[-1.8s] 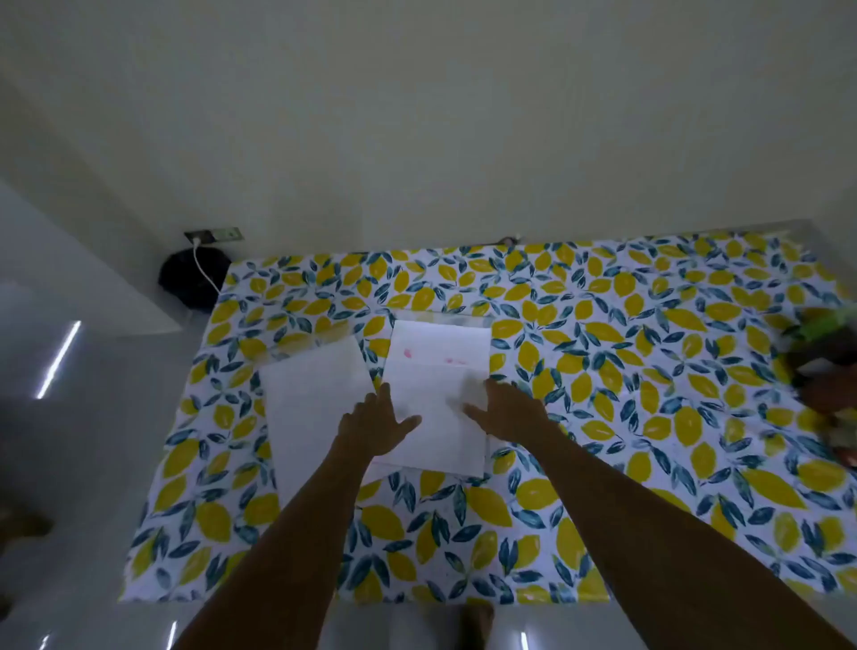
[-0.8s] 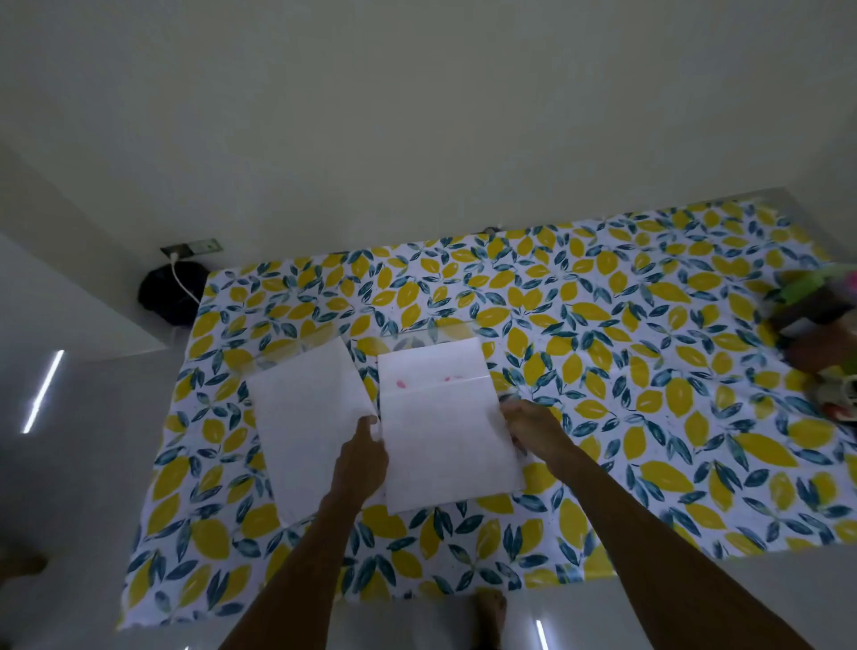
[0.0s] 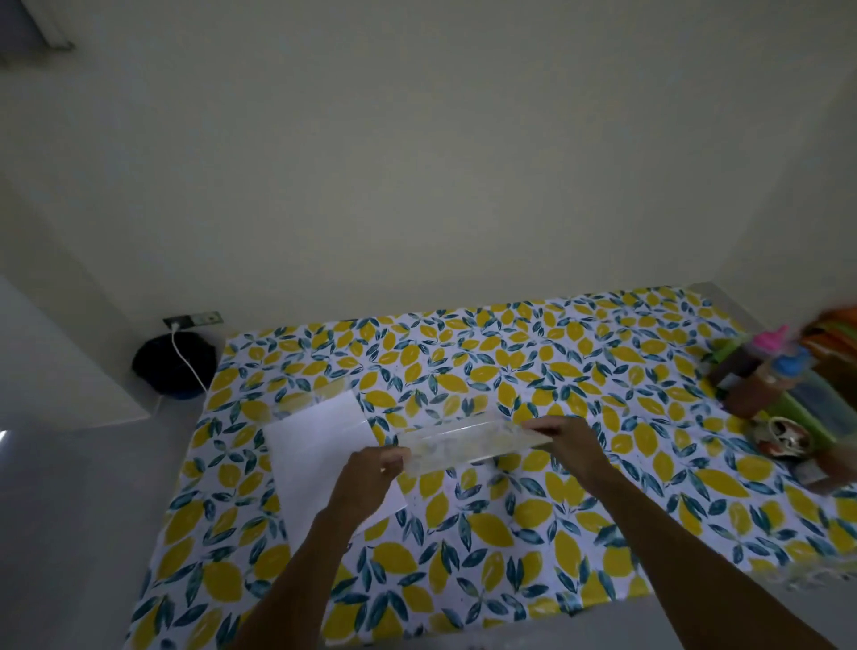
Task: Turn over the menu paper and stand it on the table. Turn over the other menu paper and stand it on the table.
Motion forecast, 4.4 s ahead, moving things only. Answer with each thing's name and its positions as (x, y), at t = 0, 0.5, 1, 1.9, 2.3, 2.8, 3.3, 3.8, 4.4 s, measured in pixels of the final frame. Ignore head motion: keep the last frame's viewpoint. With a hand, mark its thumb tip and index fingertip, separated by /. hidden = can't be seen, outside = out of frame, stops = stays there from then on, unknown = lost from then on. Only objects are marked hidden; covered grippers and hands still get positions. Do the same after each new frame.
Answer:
Chinese food menu in clear stand: (471, 441) (443, 360) stops
Thai food menu in clear stand: (327, 462) (327, 462) (327, 462) (327, 462) (327, 462) (325, 470) (324, 504) (331, 459) (311, 386)
left hand: (399, 468)/(408, 454) (389, 364)/(387, 373) (389, 359)/(383, 362) (353, 398)/(343, 395) (278, 467)/(270, 471) (279, 486)/(272, 483) (251, 527)/(263, 514) (250, 482)/(268, 463) (257, 394)/(250, 408)
right hand: (531, 440)/(523, 433) (496, 350)/(500, 356) (489, 345)/(493, 353) (464, 381)/(469, 371) (379, 434)/(386, 421) (373, 467)/(383, 447) (386, 503)/(378, 489) (398, 456)/(385, 442) (370, 366)/(376, 378)

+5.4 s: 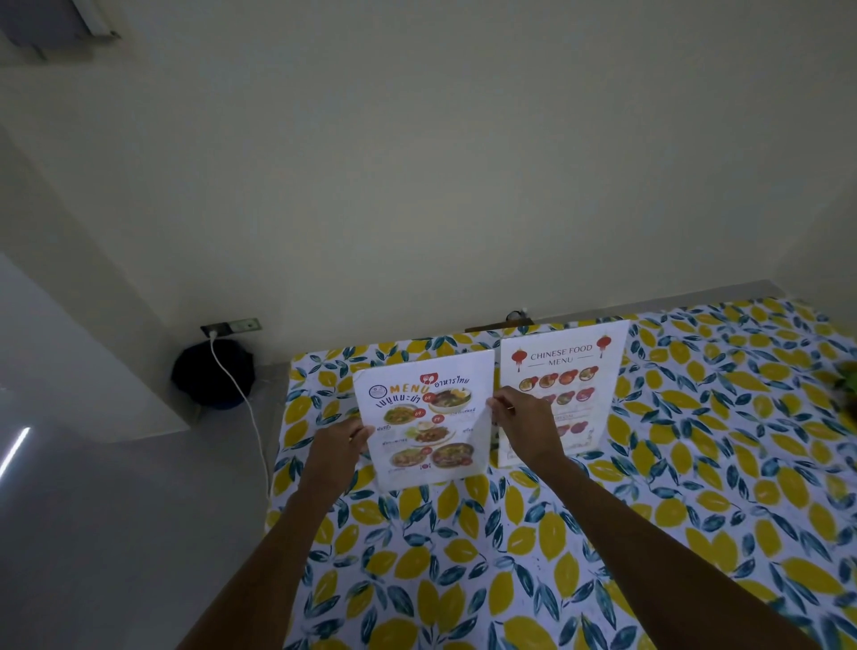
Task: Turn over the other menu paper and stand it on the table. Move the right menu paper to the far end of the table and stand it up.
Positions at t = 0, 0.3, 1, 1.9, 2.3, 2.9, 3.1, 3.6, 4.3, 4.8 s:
Chinese food menu in clear stand: (561, 395) (561, 395) (561, 395) (561, 395) (561, 395) (563, 394) (570, 386) (694, 307) (822, 252) (828, 246)
left hand: (368, 427)/(366, 443) (367, 426)/(367, 441) (370, 424)/(366, 429) (457, 471)/(426, 453) (533, 446)/(500, 431) (517, 410)/(505, 410) (524, 403)/(514, 406) (640, 324)/(633, 329) (764, 274)/(754, 277) (765, 268)/(752, 269)
right hand: (494, 400)/(496, 407) (491, 396)/(492, 404) (489, 401)/(489, 406) (573, 446)/(567, 428) (641, 436)/(633, 420) (614, 398)/(619, 400) (620, 388)/(627, 392) (728, 315)/(725, 315) (843, 268)/(848, 271) (838, 269)/(838, 272)

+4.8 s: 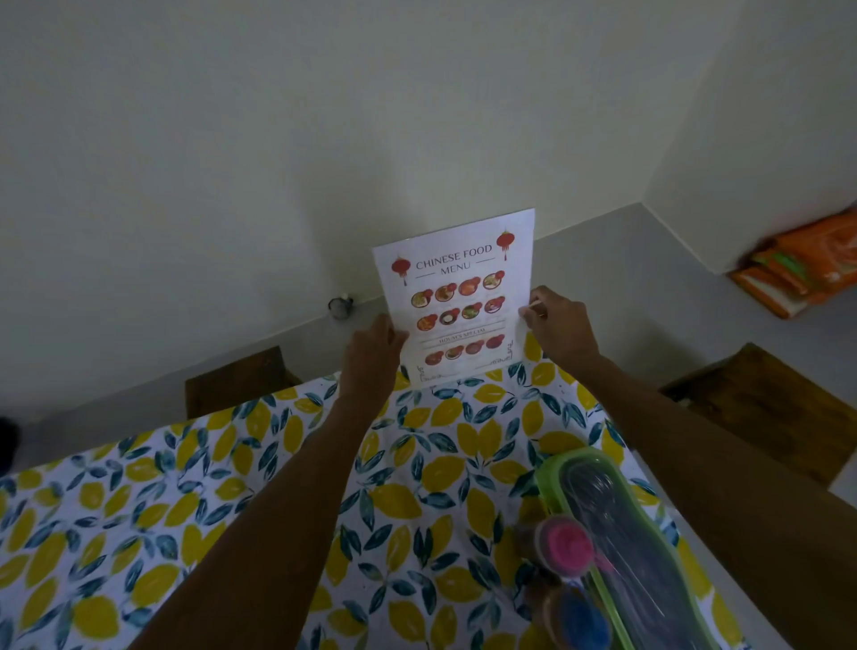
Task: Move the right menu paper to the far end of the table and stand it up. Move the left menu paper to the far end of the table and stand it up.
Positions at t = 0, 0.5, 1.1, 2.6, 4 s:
Chinese food menu in clear stand: (458, 304) (456, 301) (459, 305) outside hidden
left hand: (402, 332)/(394, 330) (405, 332)/(397, 334) (417, 340)/(393, 333) outside outside
right hand: (525, 307)/(531, 309) (522, 304)/(526, 303) (528, 306)/(533, 305) outside outside

